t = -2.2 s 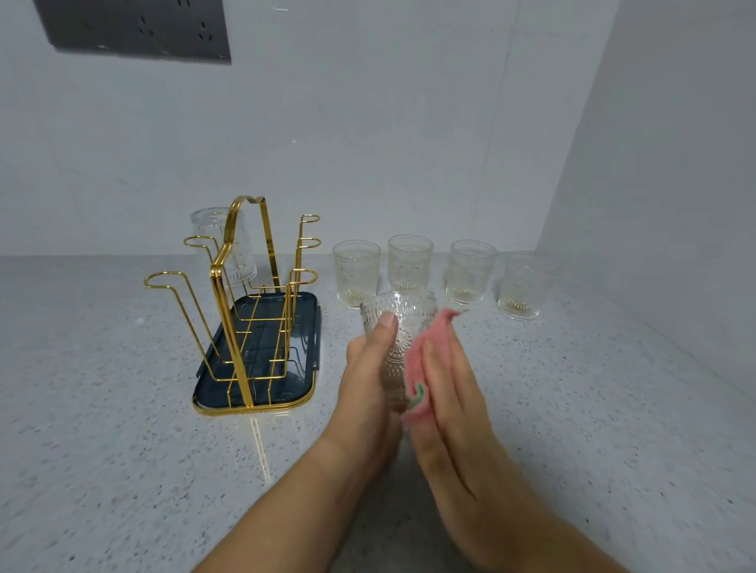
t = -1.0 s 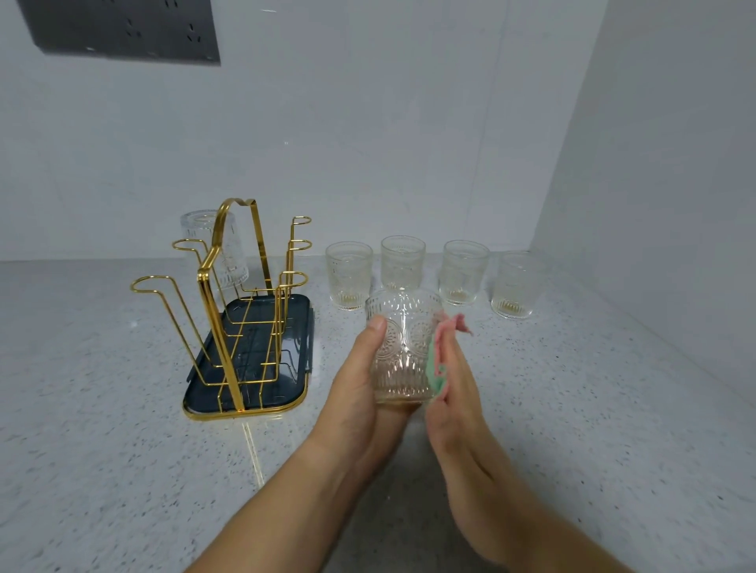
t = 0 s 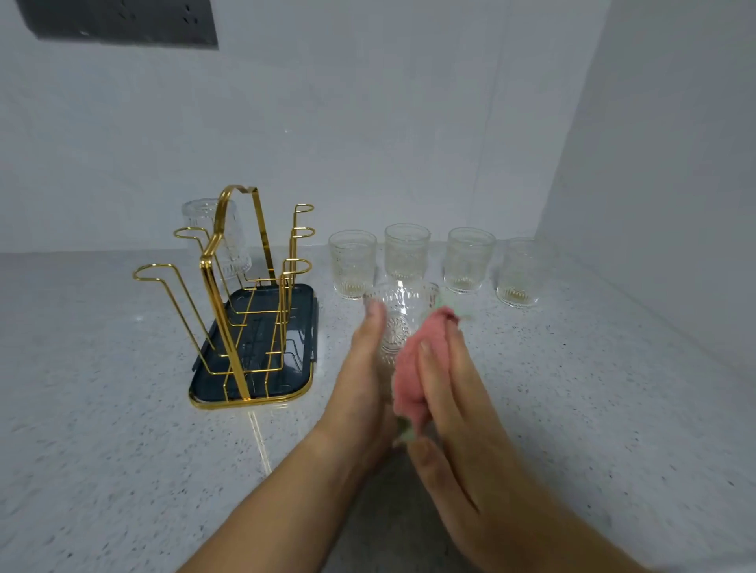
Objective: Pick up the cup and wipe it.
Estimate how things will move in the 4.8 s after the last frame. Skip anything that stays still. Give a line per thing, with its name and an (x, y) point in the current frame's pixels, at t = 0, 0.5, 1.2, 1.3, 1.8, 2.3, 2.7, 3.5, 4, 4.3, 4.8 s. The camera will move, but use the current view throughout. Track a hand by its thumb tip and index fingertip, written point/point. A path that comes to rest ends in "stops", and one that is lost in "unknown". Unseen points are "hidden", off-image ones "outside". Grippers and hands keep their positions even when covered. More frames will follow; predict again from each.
clear embossed glass cup: (400, 332) (401, 332) (397, 320) (402, 338) (411, 337) (414, 332) (411, 341) (443, 368) (447, 364) (443, 357) (447, 370)
pink and green cloth: (419, 364) (428, 372) (411, 369) (427, 328) (436, 339) (432, 362) (426, 383) (471, 326) (517, 286) (475, 324) (496, 361)
left hand: (384, 295)/(438, 324) (385, 297)/(435, 318) (392, 304)/(447, 322) (395, 307)/(437, 314) (392, 311)/(445, 323) (413, 310)/(421, 320) (390, 310)/(452, 330) (452, 333)/(453, 331) (448, 341)/(467, 339) (431, 325)/(439, 333) (434, 331)/(472, 346)
right hand: (409, 420)/(424, 335) (412, 414)/(434, 328) (413, 397)/(424, 312) (441, 315)/(457, 253) (445, 336)/(468, 273) (437, 361)/(456, 292) (431, 418)/(457, 332) (496, 297)/(474, 259) (512, 254)/(523, 250) (482, 306)/(454, 319) (520, 384)/(485, 333)

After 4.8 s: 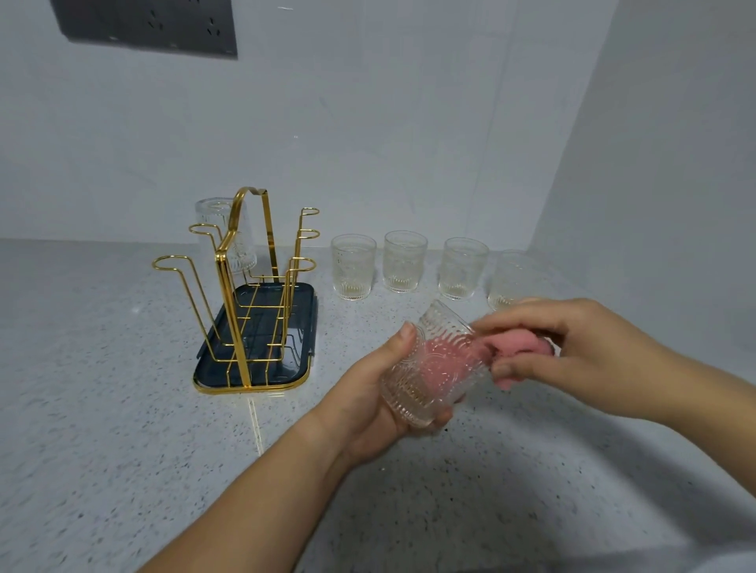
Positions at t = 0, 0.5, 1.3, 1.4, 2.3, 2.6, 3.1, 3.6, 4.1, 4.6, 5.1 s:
clear embossed glass cup: (435, 364) (438, 364) (446, 382) (453, 378) (462, 409) (465, 402) (468, 409) (459, 433) (463, 448) (452, 412) (454, 422)
pink and green cloth: (478, 357) (445, 368) (443, 396) (454, 383) (442, 423) (461, 414) (479, 422) (444, 445) (435, 459) (449, 439) (454, 433)
left hand: (424, 327)/(459, 345) (427, 327)/(448, 339) (433, 333)/(440, 351) (427, 326)/(443, 336) (430, 347)/(467, 400) (408, 337)/(416, 375) (453, 367)/(448, 367) (425, 356)/(480, 448) (434, 374)/(455, 460) (427, 354)/(459, 417) (438, 382)/(425, 391)
right hand: (498, 377)/(470, 332) (464, 403)/(441, 370) (438, 421)/(422, 411) (449, 401)/(433, 395) (454, 509)/(412, 464) (452, 451)/(413, 409) (465, 409)/(431, 422) (453, 489)/(416, 469) (454, 529)/(444, 495) (444, 456)/(413, 454) (463, 421)/(428, 470)

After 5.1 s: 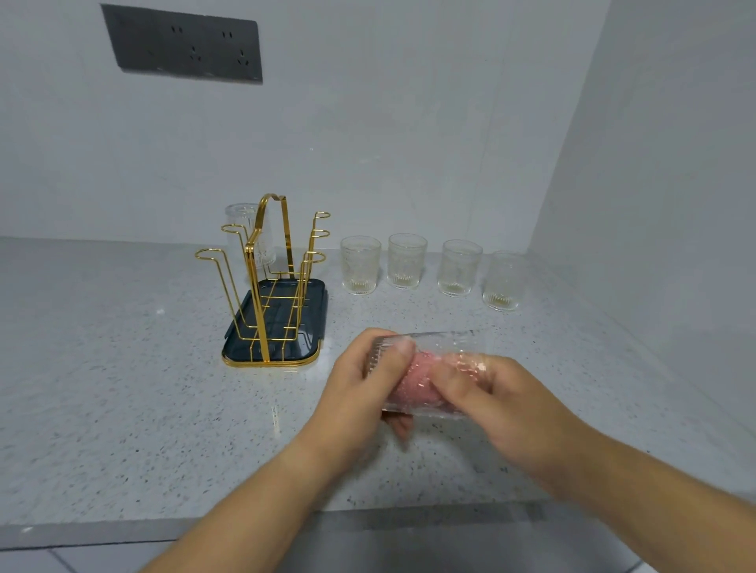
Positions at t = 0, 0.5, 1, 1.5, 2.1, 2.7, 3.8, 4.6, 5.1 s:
clear embossed glass cup: (429, 375) (439, 370) (411, 370) (396, 363) (416, 365) (419, 359) (434, 360) (440, 372) (435, 384)
pink and green cloth: (425, 378) (441, 379) (435, 381) (448, 369) (449, 374) (440, 354) (475, 352) (480, 370) (470, 367)
left hand: (417, 343)/(412, 358) (432, 346)/(434, 358) (400, 326)/(433, 368) (378, 323)/(405, 355) (395, 321)/(418, 363) (386, 317)/(417, 354) (457, 390)/(422, 331) (445, 361)/(456, 369) (457, 410)/(450, 369)
right hand: (431, 367)/(406, 407) (439, 371)/(413, 385) (437, 400)/(415, 391) (492, 341)/(459, 390) (449, 370)/(436, 398) (442, 339)/(419, 368) (478, 323)/(448, 360) (481, 335)/(471, 389) (461, 338)/(460, 390)

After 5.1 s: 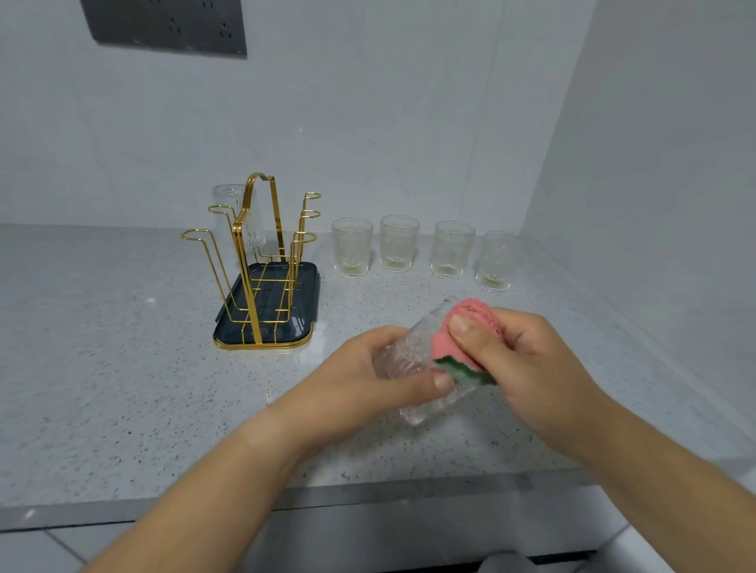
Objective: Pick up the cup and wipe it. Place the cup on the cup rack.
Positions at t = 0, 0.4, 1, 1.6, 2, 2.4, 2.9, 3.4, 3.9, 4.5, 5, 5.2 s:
clear embossed glass cup: (428, 360) (436, 364) (390, 320) (409, 313) (388, 313) (383, 302) (396, 307) (418, 327) (428, 336) (395, 269) (376, 162) (371, 143)
pink and green cloth: (462, 341) (455, 340) (458, 332) (460, 320) (449, 341) (433, 357) (446, 366) (545, 325) (542, 367) (537, 361) stops
left hand: (449, 385)/(442, 346) (446, 395)/(442, 317) (424, 340)/(404, 296) (452, 337)/(427, 294) (433, 325)/(416, 294) (433, 313)/(398, 286) (451, 328)/(408, 291) (474, 337)/(420, 298) (476, 348)/(435, 309) (435, 291)/(388, 240) (355, 130)/(300, 103) (290, 33)/(301, 74)
right hand: (453, 313)/(452, 365) (447, 298)/(436, 350) (485, 305)/(434, 305) (443, 313)/(406, 304) (456, 328)/(413, 323) (445, 337)/(402, 332) (453, 341)/(411, 333) (551, 326)/(540, 329) (522, 319)/(523, 332) (432, 272)/(364, 288) (407, 142)/(380, 157) (387, 113)/(375, 121)

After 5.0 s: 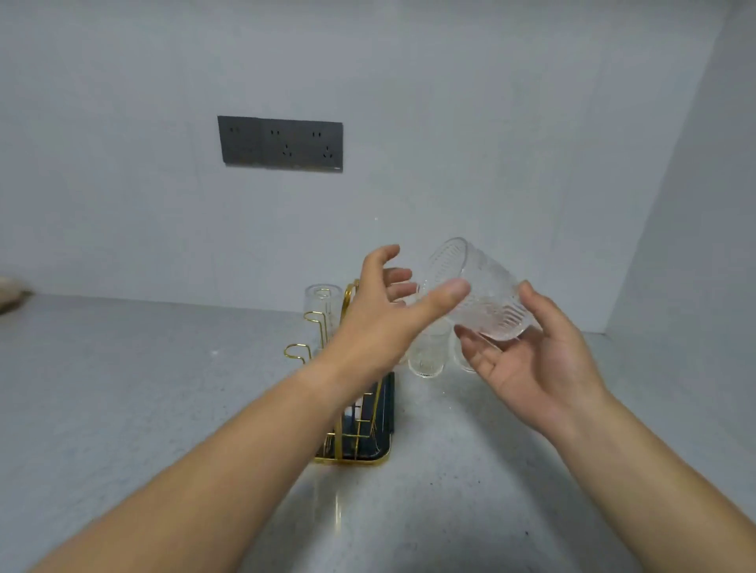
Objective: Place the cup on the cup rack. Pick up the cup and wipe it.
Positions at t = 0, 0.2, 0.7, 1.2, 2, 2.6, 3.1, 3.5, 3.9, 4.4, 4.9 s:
clear embossed glass cup: (475, 291) (464, 264) (409, 274) (394, 297) (386, 312) (388, 315) stops
clear embossed glass cup: (428, 352) (428, 352) (428, 352) (428, 352) (428, 352) (428, 352) (428, 352) (428, 352) (429, 343) (442, 318) (526, 316)
left hand: (475, 290)/(409, 243) (406, 188)/(406, 210) (402, 206)/(396, 227) (389, 230)/(384, 249) (392, 245)/(382, 268) (397, 251)/(382, 274) (399, 246)/(385, 260) (420, 238)/(405, 248) (426, 259)/(409, 265) (434, 264)/(417, 264) (532, 327)/(516, 287)
right hand: (514, 283)/(482, 290) (485, 243)/(473, 249) (400, 261)/(425, 236) (384, 291)/(408, 256) (373, 305)/(395, 273) (375, 309)/(397, 275) (379, 318)/(401, 276) (422, 348)/(431, 292) (418, 342)/(425, 296) (433, 317)/(444, 274) (528, 300)/(536, 249)

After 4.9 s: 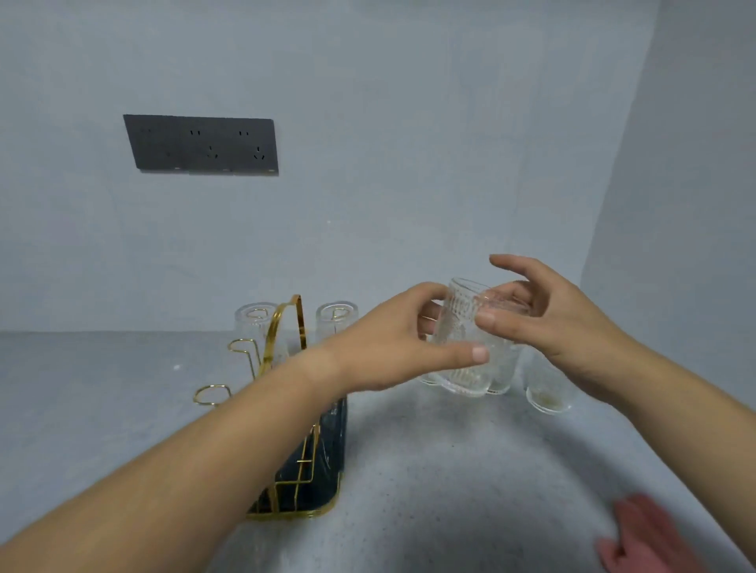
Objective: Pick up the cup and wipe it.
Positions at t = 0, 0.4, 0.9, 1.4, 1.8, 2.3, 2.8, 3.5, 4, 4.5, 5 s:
pink and green cloth: (647, 540) (647, 540) (628, 535) (487, 441) (491, 399) (480, 430) (481, 430) (476, 506) (476, 491) (471, 475) (478, 505)
clear embossed glass cup: (474, 338) (525, 501) (521, 540) (467, 494) (468, 491) (460, 502) (458, 491) (461, 495) (455, 491) (451, 480) outside
left hand: (481, 351)/(463, 301) (523, 483)/(504, 444) (511, 511)/(503, 470) (477, 438)/(466, 424) (456, 436)/(485, 428) (461, 442)/(479, 424) (441, 430)/(482, 429) (460, 443)/(472, 435) (461, 442)/(467, 440) (453, 430)/(454, 421) (458, 474)/(517, 467)
right hand: (474, 321)/(484, 256) (598, 455)/(582, 432) (628, 551)/(621, 550) (487, 469)/(485, 419) (489, 414)/(508, 366) (480, 447)/(492, 392) (487, 442)/(482, 394) (483, 530)/(500, 455) (482, 514)/(493, 442) (479, 500)/(490, 426) (505, 540)/(507, 450)

